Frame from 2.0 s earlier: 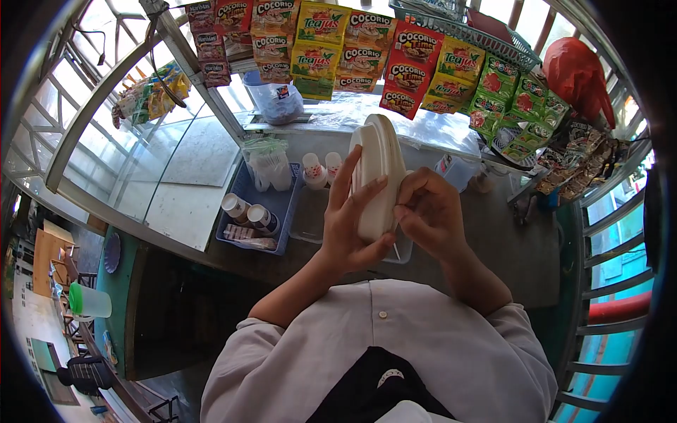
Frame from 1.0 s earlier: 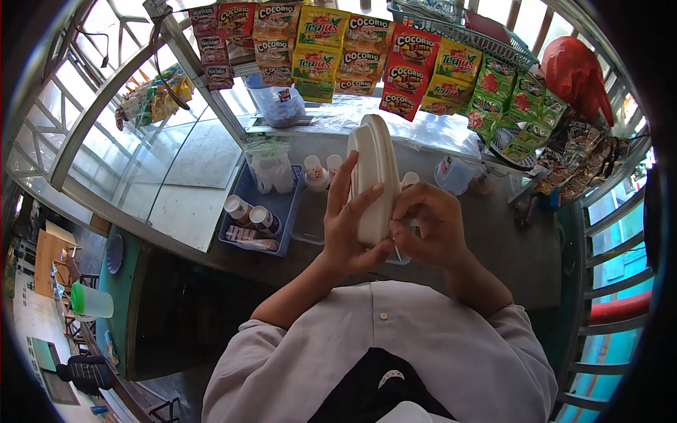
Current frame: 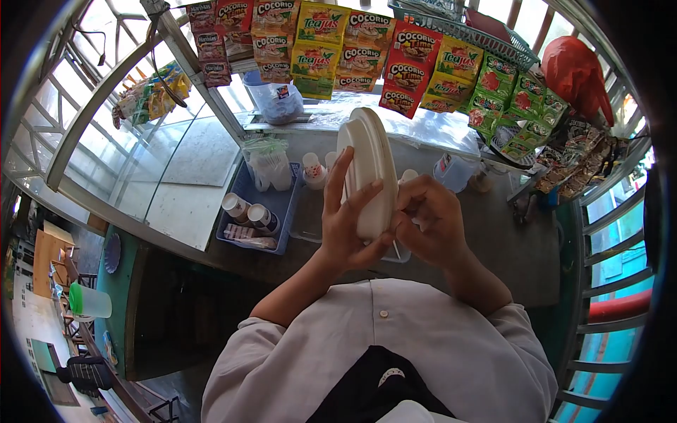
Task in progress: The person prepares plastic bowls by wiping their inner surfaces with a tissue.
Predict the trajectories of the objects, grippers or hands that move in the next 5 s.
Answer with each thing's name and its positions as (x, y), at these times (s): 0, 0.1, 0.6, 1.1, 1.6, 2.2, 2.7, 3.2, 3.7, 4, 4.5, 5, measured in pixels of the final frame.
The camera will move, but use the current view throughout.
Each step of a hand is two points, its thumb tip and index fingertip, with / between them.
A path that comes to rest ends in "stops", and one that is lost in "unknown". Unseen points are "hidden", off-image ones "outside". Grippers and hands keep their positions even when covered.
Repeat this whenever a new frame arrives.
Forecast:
stack of white plastic bowls: (369, 170) (369, 170) (374, 171) (376, 172) (373, 171) (374, 175) (382, 178) (379, 176) (373, 174) stops
left hand: (391, 233)/(380, 179) (389, 232)/(377, 177) (385, 228)/(373, 173) (388, 231)/(379, 182) (386, 233)/(376, 184) (381, 232)/(367, 181) (388, 238)/(370, 193) (388, 238)/(372, 202) (391, 238)/(373, 207) (388, 234)/(368, 203) (390, 234)/(367, 204) (375, 220)/(356, 184)
right hand: (398, 219)/(400, 209) (397, 219)/(400, 206) (389, 227)/(393, 218) (392, 220)/(400, 211) (392, 221)/(400, 211) (401, 219)/(394, 215) (391, 224)/(397, 214) (387, 227)/(397, 211) (387, 226)/(396, 213) (388, 224)/(392, 217) (389, 225)/(395, 215) (403, 211)/(404, 203)

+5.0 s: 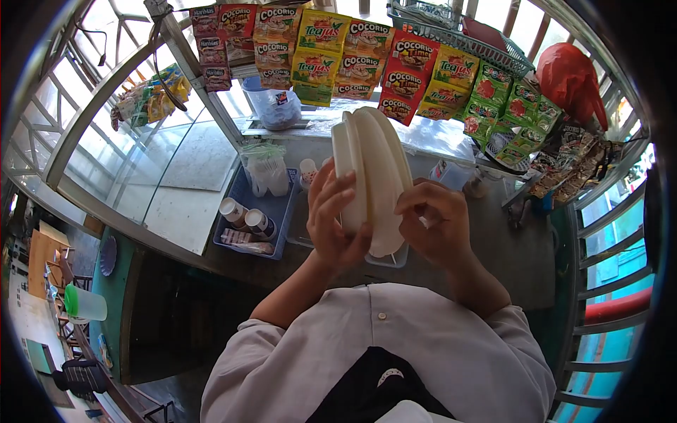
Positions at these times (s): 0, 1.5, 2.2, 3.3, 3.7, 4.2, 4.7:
stack of white plastic bowls: (367, 178) (388, 170) (389, 170) (356, 177) (373, 179) (393, 190) (457, 179)
white plastic bowl: hidden hidden hidden (453, 252) (443, 262) stops
left hand: (373, 225)/(355, 189) (396, 223)/(380, 226) (400, 223)/(387, 217) (304, 172)/(295, 167) (314, 174)/(305, 171) (383, 222)/(359, 165) (394, 202)/(389, 167)
right hand: (401, 216)/(402, 208) (408, 204)/(401, 198) (405, 211)/(398, 199) (434, 274)/(432, 257) (424, 230)/(426, 206) (429, 186)/(427, 171) (490, 186)/(494, 183)

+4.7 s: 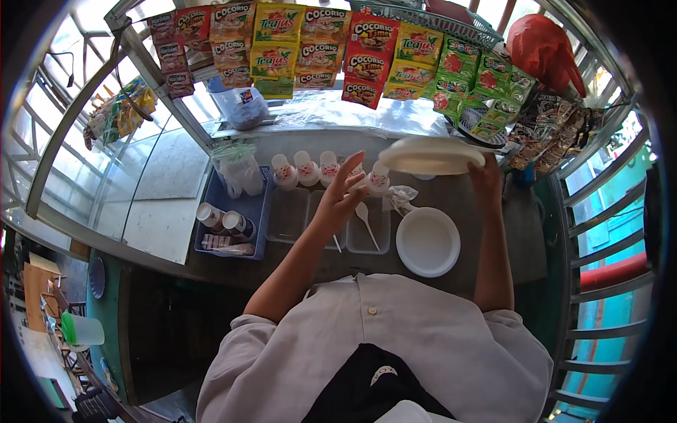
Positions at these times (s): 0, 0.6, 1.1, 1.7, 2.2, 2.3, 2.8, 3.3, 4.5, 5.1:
stack of white plastic bowls: (432, 158) (460, 205) (467, 198) (426, 171) (352, 151) (356, 151) (347, 150) (346, 145) stops
left hand: (367, 188)/(358, 153) (353, 187)/(353, 163) (352, 186)/(354, 164) (363, 188)/(370, 169) (348, 202)/(333, 164) (353, 202)/(324, 153) (356, 210)/(338, 150) (361, 207)/(338, 150) (362, 210)/(335, 153) (364, 209)/(341, 157)
right hand: (467, 161)/(471, 159) (483, 206)/(485, 202) (489, 204)/(493, 206) (464, 180)/(462, 160) (383, 166)/(390, 144) (353, 186)/(352, 171) (358, 185)/(345, 170) (362, 183)/(352, 167) (355, 194)/(356, 182) (367, 190)/(361, 183)

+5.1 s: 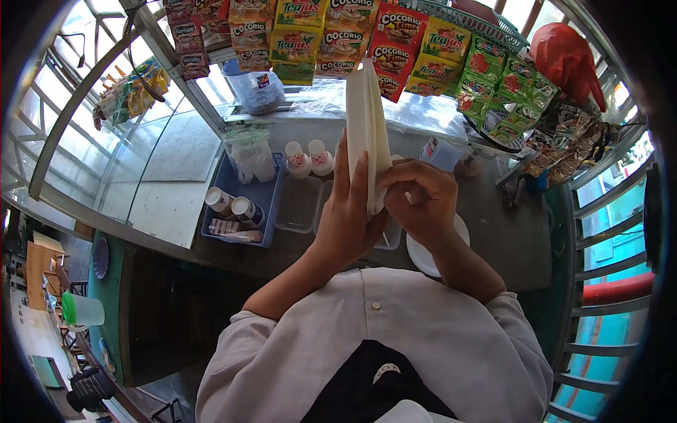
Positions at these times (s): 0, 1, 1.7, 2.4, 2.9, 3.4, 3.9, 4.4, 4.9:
stack of white plastic bowls: (367, 133) (365, 131) (366, 134) (356, 132) (323, 156) (273, 150) (224, 156) (247, 179) (243, 169)
white plastic bowl: hidden hidden hidden hidden (455, 186) (436, 238) (439, 240) (457, 234) (321, 179)
left hand: (381, 205)/(364, 149) (384, 204)/(371, 151) (389, 203)/(366, 147) (391, 198)/(333, 129) (299, 183)/(291, 159) (255, 183)/(248, 166) (199, 180)/(191, 150) (216, 166)/(226, 158) (210, 164)/(213, 153)
right hand: (388, 185)/(382, 178) (383, 198)/(403, 177) (390, 187)/(404, 172) (388, 189)/(390, 177) (501, 175)/(501, 169) (423, 271)/(422, 264) (464, 254)/(469, 249) (474, 254)/(481, 245) (354, 198)/(365, 192)

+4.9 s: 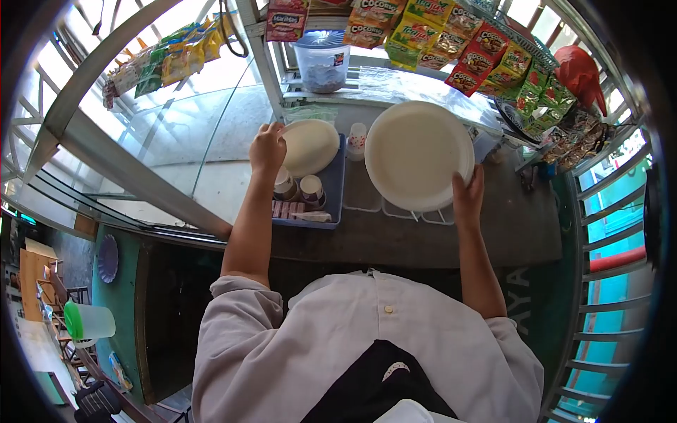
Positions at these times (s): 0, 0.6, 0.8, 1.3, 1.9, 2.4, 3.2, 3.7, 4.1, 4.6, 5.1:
white plastic bowl: (419, 155) (489, 192) (499, 221) (511, 213) (507, 218) (476, 203) (483, 201) stops
crumpled white tissue: (460, 178) (460, 178) (460, 178) (460, 178) (459, 177) (471, 160) (461, 162) stops
left hand: (279, 137)/(282, 126) (292, 169)/(294, 157) (307, 168)/(309, 157) (394, 159)/(398, 149) (470, 184)/(473, 180) (480, 166)/(485, 160) (354, 192)/(342, 189) (355, 174)/(347, 170) (297, 261)/(298, 249) (224, 395)/(213, 390) (177, 417)/(169, 415)
right hand: (456, 172)/(461, 168) (508, 208)/(516, 204) (518, 231)/(523, 226) (525, 226)/(530, 218) (529, 225)/(529, 221) (505, 207)/(505, 200) (498, 183)/(499, 187) (520, 178)/(516, 185) (468, 173)/(469, 177) (308, 321)/(302, 325) (209, 346)/(198, 353)

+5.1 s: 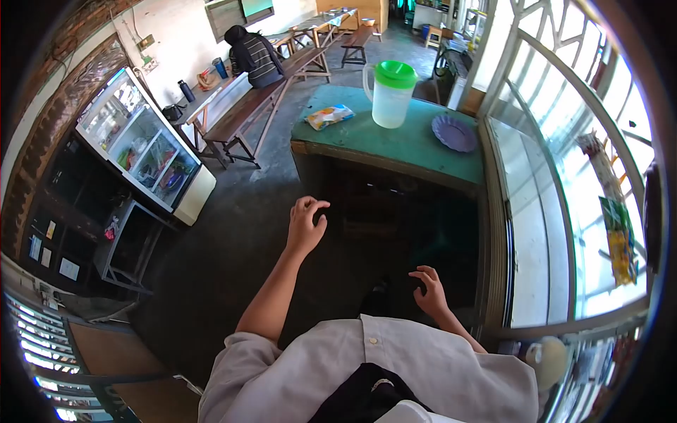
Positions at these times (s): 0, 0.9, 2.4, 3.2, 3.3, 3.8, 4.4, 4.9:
white tissue sheet: hidden hidden (450, 226) outside outside outside outside outside
left hand: (322, 216)/(326, 206) (323, 121)/(325, 113) (429, 250)/(443, 253) outside outside outside outside outside
right hand: (420, 289)/(413, 274) (431, 185)/(425, 176) (432, 279)/(439, 276) outside outside outside outside outside

